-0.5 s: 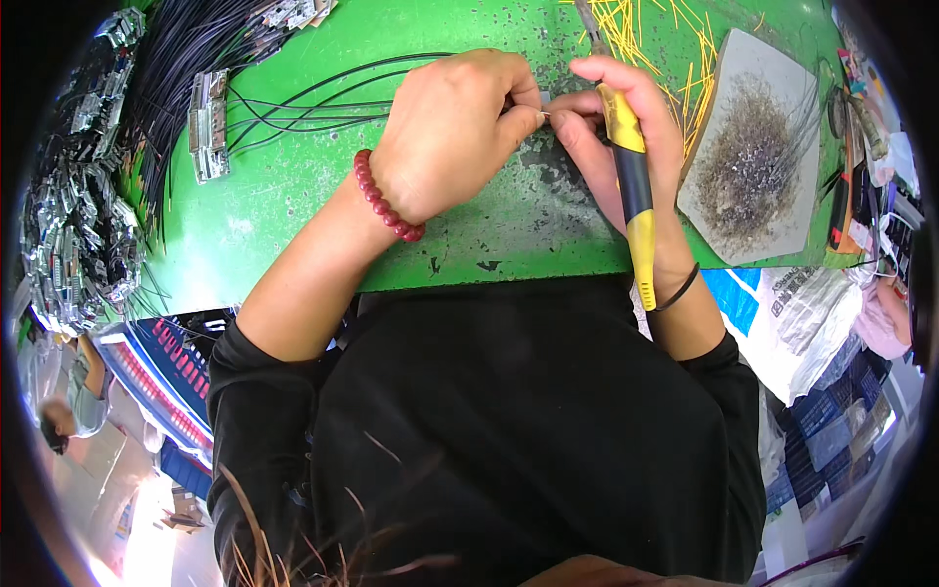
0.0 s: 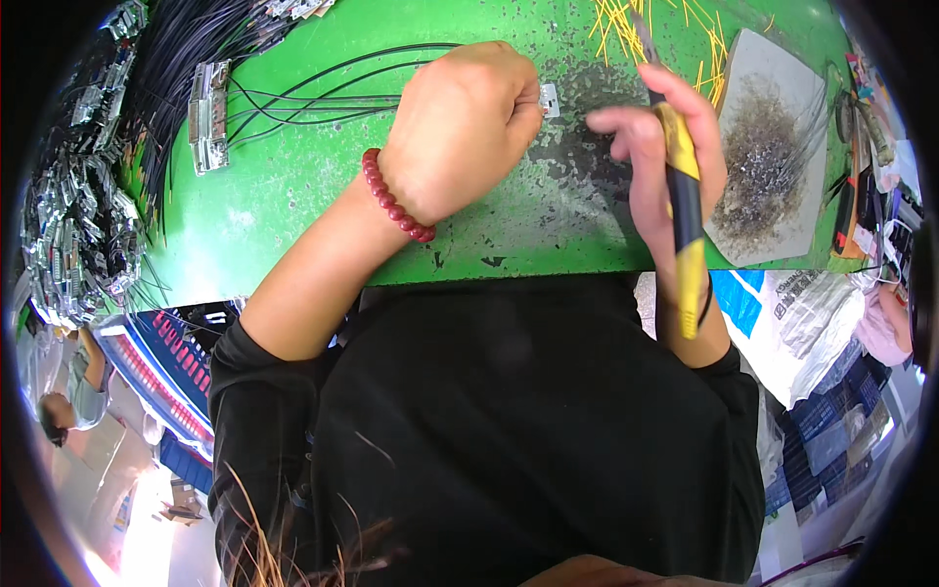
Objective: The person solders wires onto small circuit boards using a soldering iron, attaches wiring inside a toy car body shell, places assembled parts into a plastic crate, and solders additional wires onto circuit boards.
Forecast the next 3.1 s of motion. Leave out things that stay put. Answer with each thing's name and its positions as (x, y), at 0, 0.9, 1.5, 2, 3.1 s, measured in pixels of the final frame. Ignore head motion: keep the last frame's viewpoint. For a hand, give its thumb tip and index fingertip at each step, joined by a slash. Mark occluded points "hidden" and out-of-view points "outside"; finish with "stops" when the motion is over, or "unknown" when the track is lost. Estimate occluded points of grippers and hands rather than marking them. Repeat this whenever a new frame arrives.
yellow and black soldering iron: (681, 173) (676, 207) (683, 205) (677, 201) (617, 172)
thin black wire: (374, 72) (379, 70) (376, 71) (379, 72) (370, 95)
left hand: (526, 100)/(520, 98) (521, 100)/(516, 100) (524, 100)/(516, 100) (526, 100)/(514, 100) (545, 121)/(533, 116)
right hand: (624, 116)/(635, 71) (624, 181)/(646, 158) (645, 183)/(658, 160) (620, 172)/(642, 154) (572, 118)/(568, 99)

